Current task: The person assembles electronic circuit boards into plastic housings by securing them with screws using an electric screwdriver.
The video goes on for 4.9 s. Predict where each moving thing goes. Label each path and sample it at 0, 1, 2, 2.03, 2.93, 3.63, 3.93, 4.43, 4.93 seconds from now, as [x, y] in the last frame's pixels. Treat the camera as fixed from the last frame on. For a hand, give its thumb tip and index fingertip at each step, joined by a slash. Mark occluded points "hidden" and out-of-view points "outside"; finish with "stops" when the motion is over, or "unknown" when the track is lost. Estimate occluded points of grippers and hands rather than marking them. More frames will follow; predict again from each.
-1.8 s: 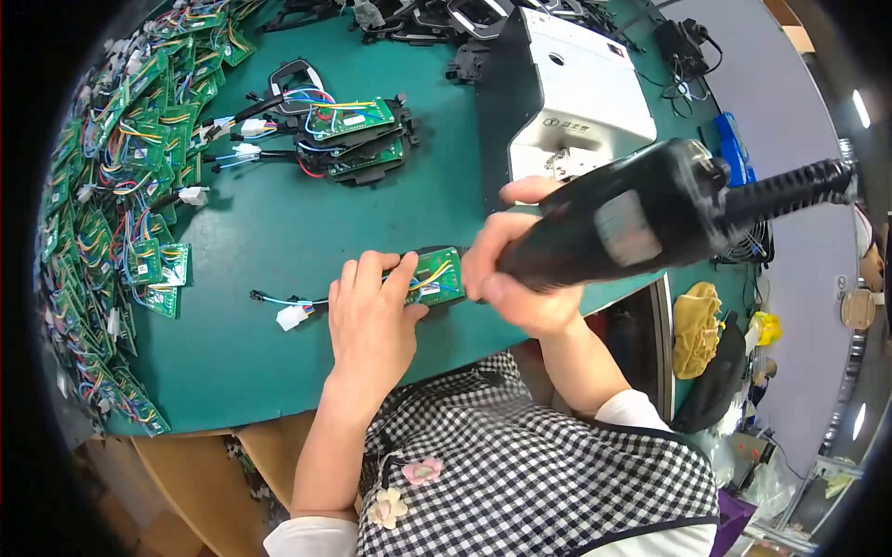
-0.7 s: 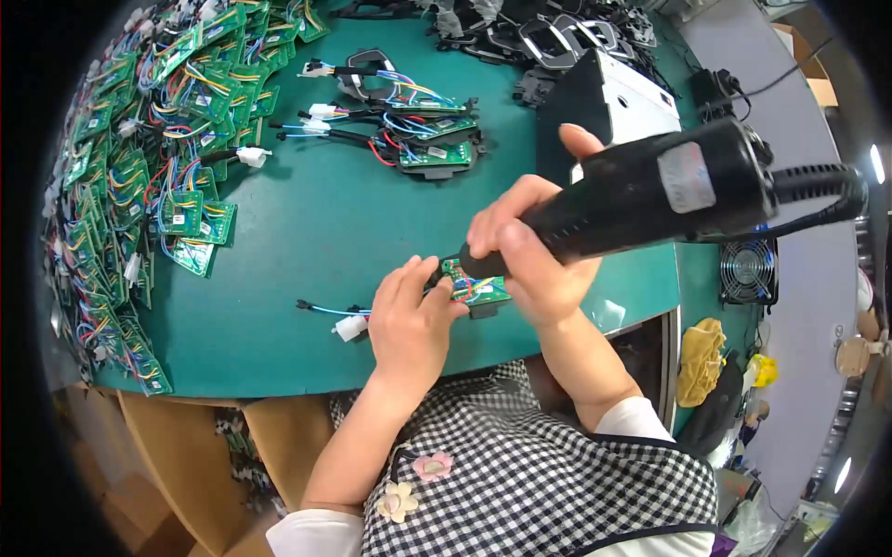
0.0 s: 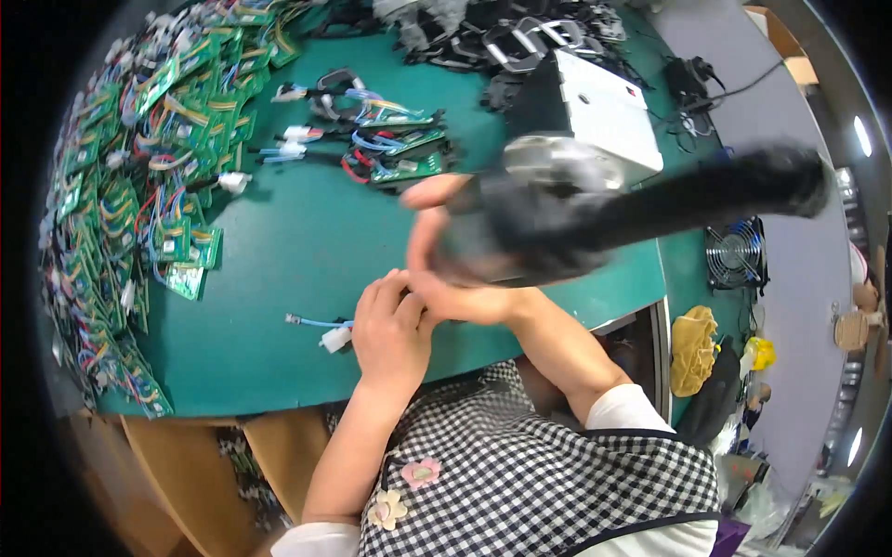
black electric screwdriver: [537, 223] [579, 294] [638, 234] [636, 233] [618, 232] [561, 208] [414, 210] [395, 276] [425, 241]
green circuit board in black housing: hidden [446, 280] [387, 125] [389, 124] [380, 167] [414, 244] hidden hidden hidden
stack of assembled boards in housings: [404, 150] [404, 150] [404, 150] [404, 150] [406, 156] [418, 221] [388, 249] [148, 499] [303, 476]
left hand: [428, 313]/[417, 293] [436, 308]/[420, 245] [374, 144]/[365, 102] [375, 148]/[363, 110] [386, 208]/[357, 144] [410, 265]/[393, 185] [414, 279]/[380, 210] [171, 489]/[114, 458] [319, 480]/[291, 467]
right hand: [434, 268]/[441, 227] [459, 308]/[539, 193] [580, 249]/[606, 176] [576, 248]/[603, 177] [561, 251]/[574, 198] [505, 263]/[519, 172] [433, 263]/[429, 170] [373, 305]/[361, 216] [402, 257]/[403, 201]

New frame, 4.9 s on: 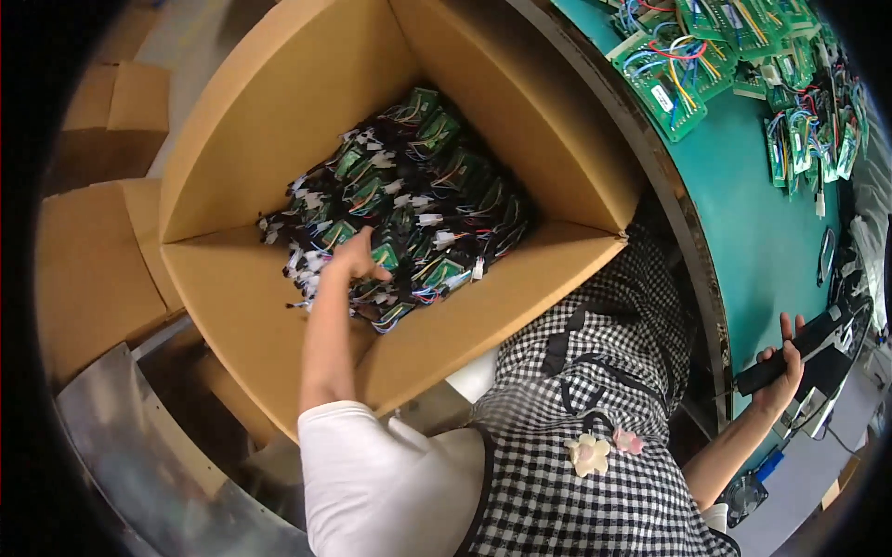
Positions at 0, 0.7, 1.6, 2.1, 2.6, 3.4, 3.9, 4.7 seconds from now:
black electric screwdriver: [792, 351] [802, 347] [796, 443] [797, 451] [794, 486] [827, 463] [807, 468] [819, 453]
black plastic housing with silver rim: [827, 256] [827, 256] [840, 239] [786, 355] [786, 355] [786, 355] [786, 355] [783, 363]
left hand: [386, 281]/[368, 232] [408, 248]/[379, 217] [826, 233]/[828, 212] [791, 203]/[802, 211] [765, 96]/[806, 91] unknown
right hand: [788, 344]/[798, 317] [787, 343]/[798, 319] [789, 414]/[813, 407] [800, 430]/[809, 421] [803, 470]/[809, 471] [822, 439]/[840, 426] [810, 455]/[819, 442] [825, 431]/[833, 425]

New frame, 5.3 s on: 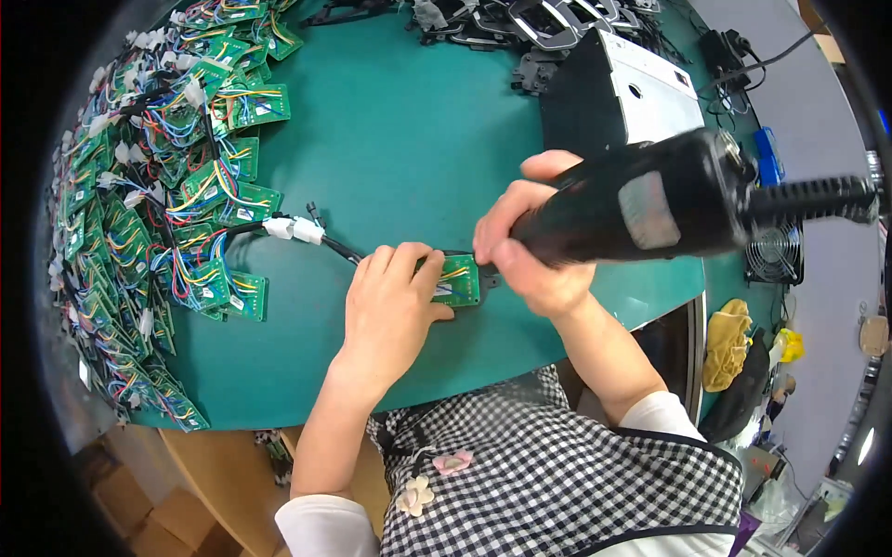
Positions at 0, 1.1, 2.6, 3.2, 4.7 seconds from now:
black electric screwdriver: [627, 205] [686, 259] [574, 165] [778, 271] [704, 308]
black plastic housing with silver rim: [457, 280] [481, 282] [489, 294] [494, 275] [463, 251]
green circuit board with wires: [449, 280] [475, 277] [482, 285] [492, 271] [457, 248]
left hand: [439, 311]/[438, 263] [442, 313]/[451, 271] [465, 306]/[474, 277] [462, 308]/[465, 275] [415, 256]/[430, 249]
right hand: [495, 237]/[536, 147] [599, 274]/[663, 169] [455, 226]/[495, 127] [707, 231]/[760, 175] [609, 338]/[678, 206]

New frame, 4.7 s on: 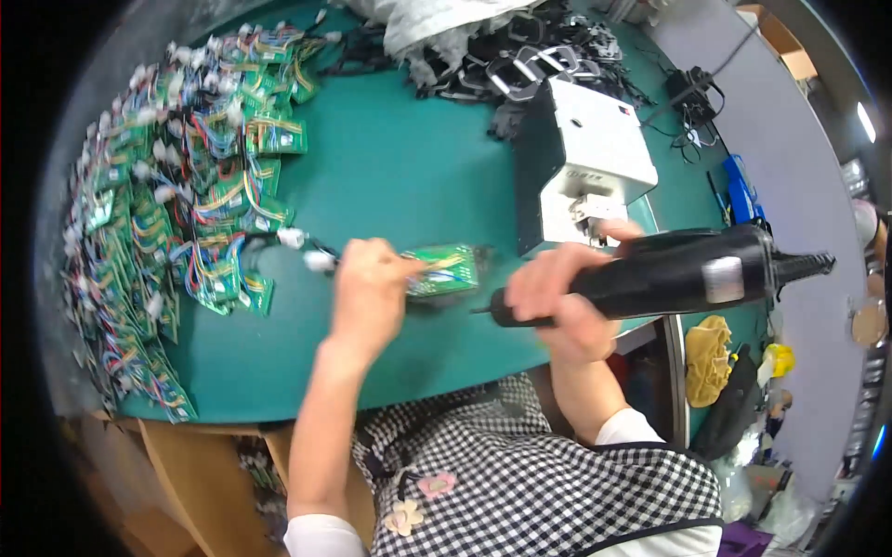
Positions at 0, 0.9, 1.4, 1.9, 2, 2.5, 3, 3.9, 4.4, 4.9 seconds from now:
black electric screwdriver: [641, 278] [638, 284] [624, 260] [441, 338] [473, 297] [509, 259] [724, 243] [526, 241] [466, 218] [284, 264]
black plastic housing with silver rim: [446, 274] [386, 244] stops
green circuit board with wires: [440, 270] [383, 239] stops
black plastic housing with silver rim: hidden hidden [352, 78] [348, 336] [362, 340] [362, 340] [362, 340] [385, 335] [385, 339] [377, 347]
black plastic housing with silver rim: hidden hidden [476, 316] [456, 305] [458, 311] [466, 340] stops
green circuit board with wires: [216, 285] [216, 285] [216, 285] [216, 285] [216, 285] [208, 294] [317, 329] [384, 337] [386, 341] [376, 342]
bunch of black and silver housings: [509, 72] [487, 72] [446, 99] stops
left hand: [404, 277]/[417, 271] [475, 134]/[467, 104] [334, 98]/[338, 105] [328, 366]/[310, 346] [284, 354]/[267, 324] [213, 316]/[193, 261] [323, 356]/[301, 305] [370, 369]/[362, 322] [372, 369]/[362, 322] [359, 361]/[354, 334]
right hand: [559, 310]/[608, 202] [564, 291]/[593, 235] [567, 268]/[591, 216] [492, 345]/[463, 312] [521, 320]/[501, 280] [548, 290]/[521, 236] [676, 226]/[716, 182] [416, 278]/[484, 172] [364, 306]/[365, 213] [326, 334]/[294, 277]

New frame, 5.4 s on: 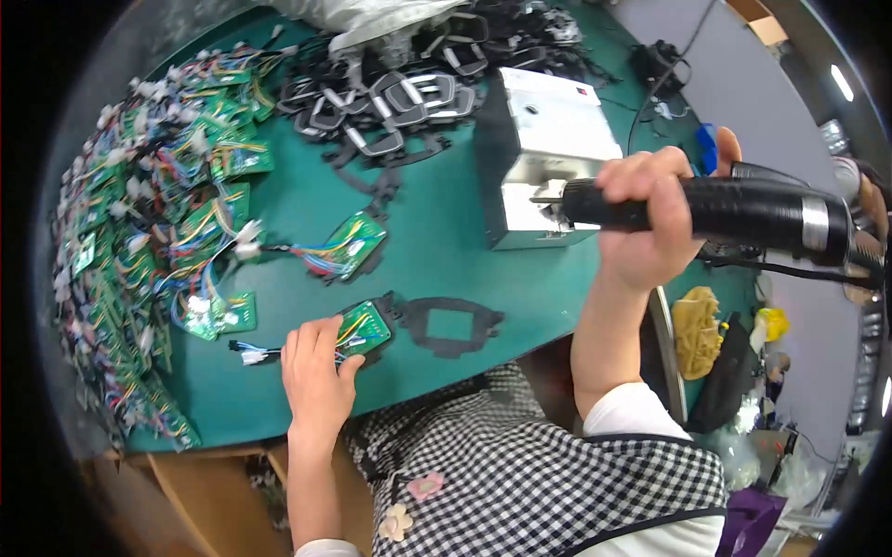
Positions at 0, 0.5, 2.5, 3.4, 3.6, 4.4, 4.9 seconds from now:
black electric screwdriver: [711, 212] [662, 224] [437, 203] [684, 201] [677, 166] [460, 255] [506, 255]
black plastic housing with silver rim: [362, 329] [389, 304] [404, 323] [404, 300] [397, 296] [400, 286] [396, 305]
black plastic housing with silver rim: [449, 324] [449, 324] hidden [511, 365] hidden hidden hidden
green circuit board with wires: [358, 329] [384, 300] [399, 319] [400, 298] [393, 293] [397, 285] [392, 301]
left hand: [353, 363]/[337, 322] [371, 341]/[362, 305] [402, 336]/[395, 318] [390, 328]/[379, 309] [375, 317]/[371, 308] [391, 308]/[383, 305] [372, 308]/[368, 310]
right hand: [657, 182]/[717, 127] [600, 223]/[643, 150] [346, 266]/[359, 184] [582, 181]/[627, 124] [621, 158]/[660, 117] [373, 311]/[392, 214] [408, 330]/[411, 222]

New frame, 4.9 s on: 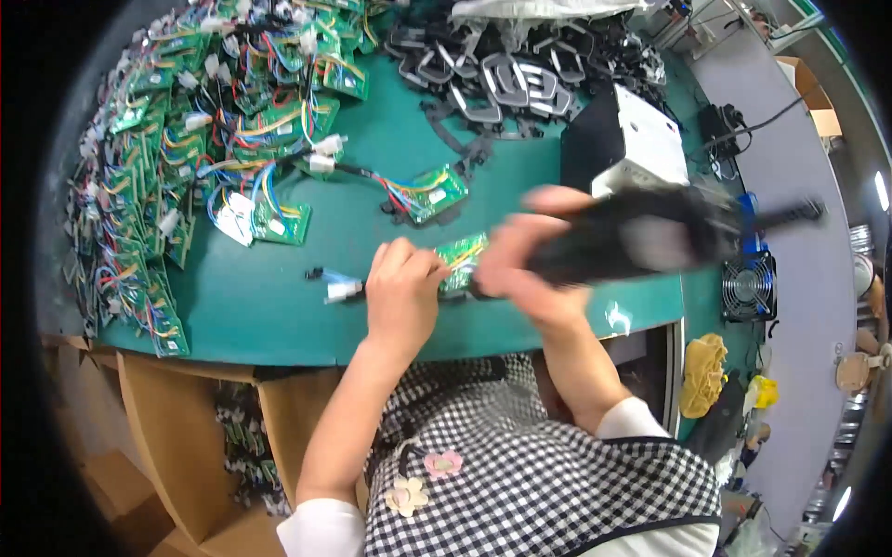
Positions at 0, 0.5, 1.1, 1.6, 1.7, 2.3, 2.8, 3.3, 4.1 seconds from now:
black electric screwdriver: [620, 240] [655, 236] [656, 251] [651, 281] [652, 281] [650, 278] [758, 265] [743, 207] [632, 192]
black plastic housing with silver rim: [460, 269] [434, 180] stops
green circuit board with wires: [460, 263] [433, 174] stops
black plastic housing with silver rim: [474, 100] [474, 100] [456, 226] [468, 273] [468, 273] [468, 273] [468, 273] [468, 273] [483, 275]
green circuit board with wires: hidden hidden hidden [318, 37] [320, 37] [234, 12] hidden [442, 244] [477, 268]
left hand: [434, 265]/[430, 265] [409, 167]/[418, 153] [444, 246]/[442, 236] [298, 79]/[292, 51] [318, 80]/[291, 43] [262, 24]/[248, 12] unknown
right hand: [504, 285]/[542, 186] [591, 244]/[622, 196] [606, 253]/[634, 203] [597, 273]/[640, 223] [602, 269]/[640, 223] [597, 269]/[644, 220] [728, 235]/[768, 218] [695, 201]/[721, 163] [532, 211]/[579, 154]

